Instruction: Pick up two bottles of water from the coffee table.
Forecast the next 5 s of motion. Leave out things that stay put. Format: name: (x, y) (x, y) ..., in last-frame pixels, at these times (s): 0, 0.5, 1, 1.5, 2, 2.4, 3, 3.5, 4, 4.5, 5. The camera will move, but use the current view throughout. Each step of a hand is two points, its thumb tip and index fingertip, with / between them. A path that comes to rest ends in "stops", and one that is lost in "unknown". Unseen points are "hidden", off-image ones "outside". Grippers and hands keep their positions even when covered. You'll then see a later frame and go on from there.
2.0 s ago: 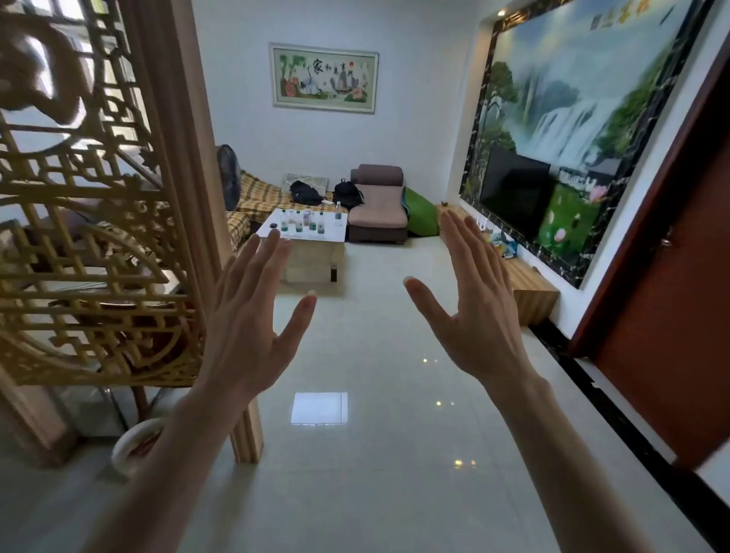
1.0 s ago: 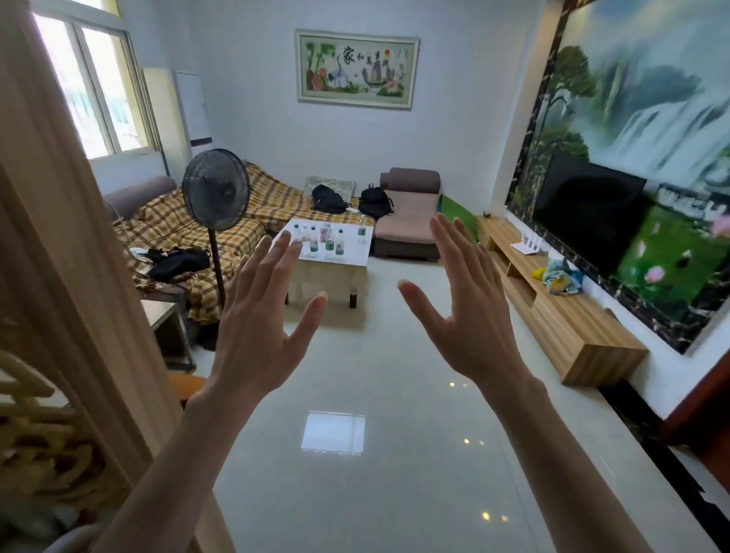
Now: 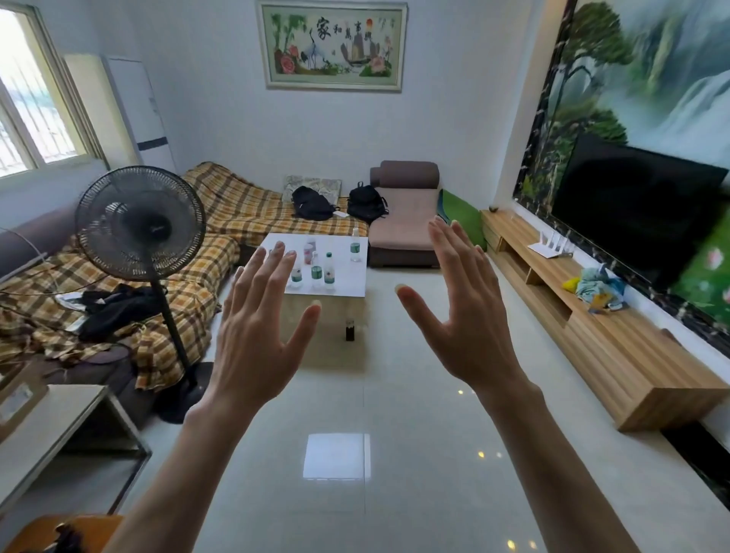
water bottle with white-and-green cap and green label: (316, 270) (316, 270) (316, 270) (316, 270) (316, 270) (316, 270) (316, 270) (318, 268) (322, 259) (356, 233) (420, 216)
water bottle with green cap and green-white label: (330, 271) (330, 271) (330, 271) (330, 271) (330, 271) (330, 271) (330, 271) (328, 270) (335, 263) (377, 232) (445, 227)
left hand: (314, 304)/(289, 255) (330, 214)/(311, 188) (315, 193)/(302, 176) (309, 182)/(299, 169) (315, 181)/(308, 173) (317, 193)/(311, 187) (316, 227)/(313, 222) (317, 253)/(316, 251) (322, 243)/(318, 243) (357, 217)/(355, 216) (422, 199)/(420, 198)
right hand: (401, 284)/(432, 224) (385, 193)/(402, 162) (354, 176)/(365, 155) (340, 167)/(349, 151) (339, 169)/(346, 158) (336, 182)/(341, 174) (325, 220)/(329, 214) (325, 253)/(326, 250) (334, 245)/(335, 244) (375, 213)/(378, 211) (444, 203)/(450, 199)

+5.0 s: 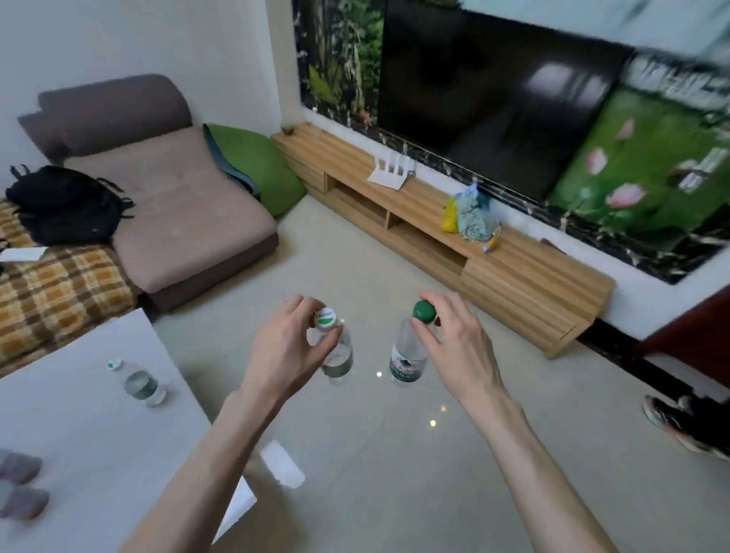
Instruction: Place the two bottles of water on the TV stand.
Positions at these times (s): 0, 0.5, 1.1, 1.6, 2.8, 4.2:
water bottle with white-and-green cap and green label: (334, 349) (474, 279) (552, 229) (586, 218) (567, 196) (535, 227)
water bottle with green cap and green-white label: (411, 345) (540, 292) (605, 238) (626, 227) (599, 195) (546, 231)
left hand: (338, 329)/(325, 324) (494, 252)/(482, 246) (578, 201)/(567, 197) (611, 193)/(602, 189) (580, 180)/(575, 177) (542, 220)/(542, 216)
right hand: (416, 322)/(422, 300) (568, 258)/(576, 245) (630, 206)/(639, 202) (642, 198)/(656, 194) (609, 176)/(613, 173) (551, 223)/(552, 220)

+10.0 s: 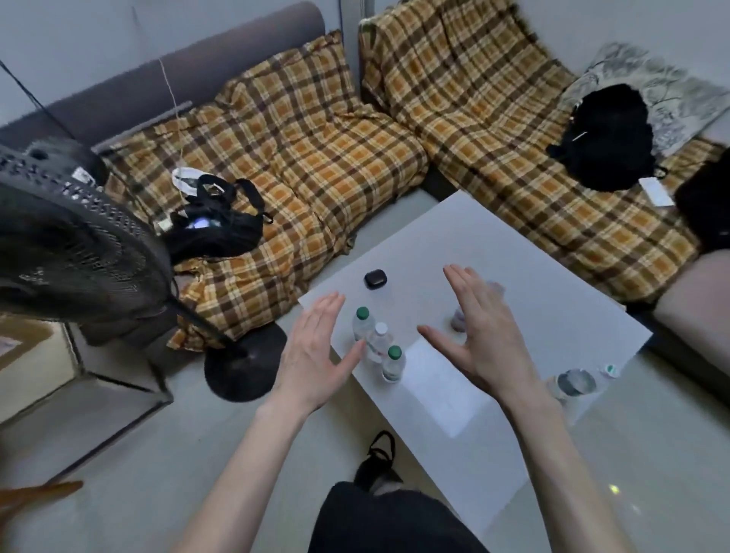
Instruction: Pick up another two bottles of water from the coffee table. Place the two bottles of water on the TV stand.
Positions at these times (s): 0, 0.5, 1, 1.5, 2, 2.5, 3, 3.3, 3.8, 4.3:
clear water bottle with white cap: (379, 341) (379, 341) (379, 341) (382, 343) (390, 345) (453, 384) outside outside outside hidden
water bottle with green cap and green-white label: (392, 364) (392, 364) (392, 364) (393, 363) (402, 366) (471, 446) outside outside hidden hidden
left hand: (361, 339)/(340, 295) (377, 320)/(381, 290) (374, 329)/(389, 314) (379, 330)/(387, 326) (390, 337)/(397, 329) (454, 381)/(459, 373) outside outside unknown
right hand: (425, 326)/(450, 269) (406, 327)/(438, 288) (397, 339)/(420, 321) (390, 359)/(400, 347) (399, 356)/(411, 355) (476, 440)/(490, 450) outside outside unknown

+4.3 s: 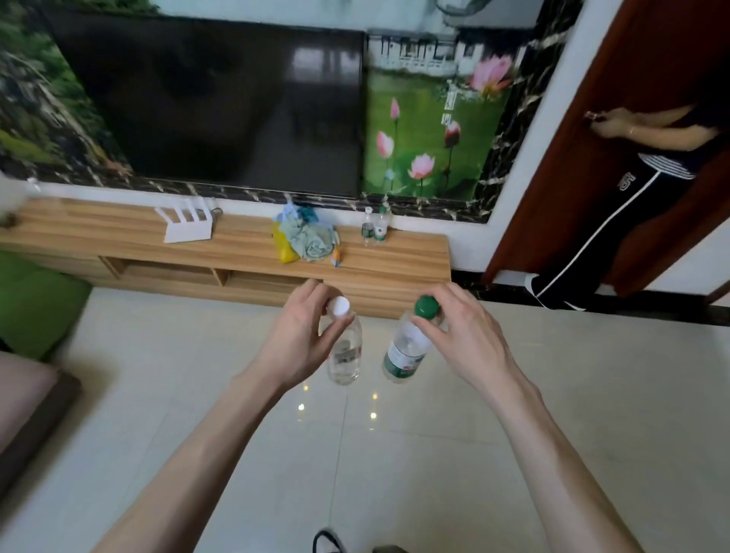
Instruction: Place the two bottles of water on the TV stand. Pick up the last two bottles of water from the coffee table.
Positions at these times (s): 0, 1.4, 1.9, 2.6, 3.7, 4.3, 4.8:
clear water bottle with white cap: (343, 342) (412, 172) (403, 169) (402, 200) (396, 216) stops
water bottle with green cap and green-white label: (409, 341) (443, 166) (428, 169) (417, 201) (405, 216) stops
left hand: (348, 314)/(339, 308) (415, 160)/(410, 157) (405, 166)/(402, 164) (402, 201)/(401, 197) (394, 218)/(394, 213) (400, 207)/(397, 199) (392, 155)/(379, 146)
right hand: (415, 317)/(421, 299) (443, 155)/(447, 149) (426, 165)/(430, 158) (417, 200)/(418, 193) (405, 213)/(406, 212) (407, 200)/(411, 194) (407, 146)/(412, 136)

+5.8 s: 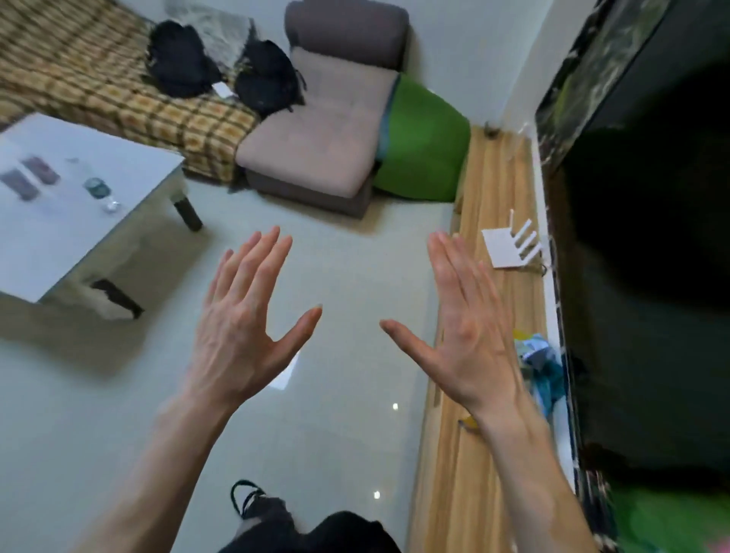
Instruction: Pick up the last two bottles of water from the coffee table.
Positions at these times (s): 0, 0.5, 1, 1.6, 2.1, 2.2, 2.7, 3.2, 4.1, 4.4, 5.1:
left hand: (314, 305)/(283, 237) outside outside outside outside outside outside outside outside outside outside
right hand: (390, 314)/(441, 237) (4, 221)/(24, 124) outside outside outside outside outside outside outside outside (24, 132)/(48, 119)

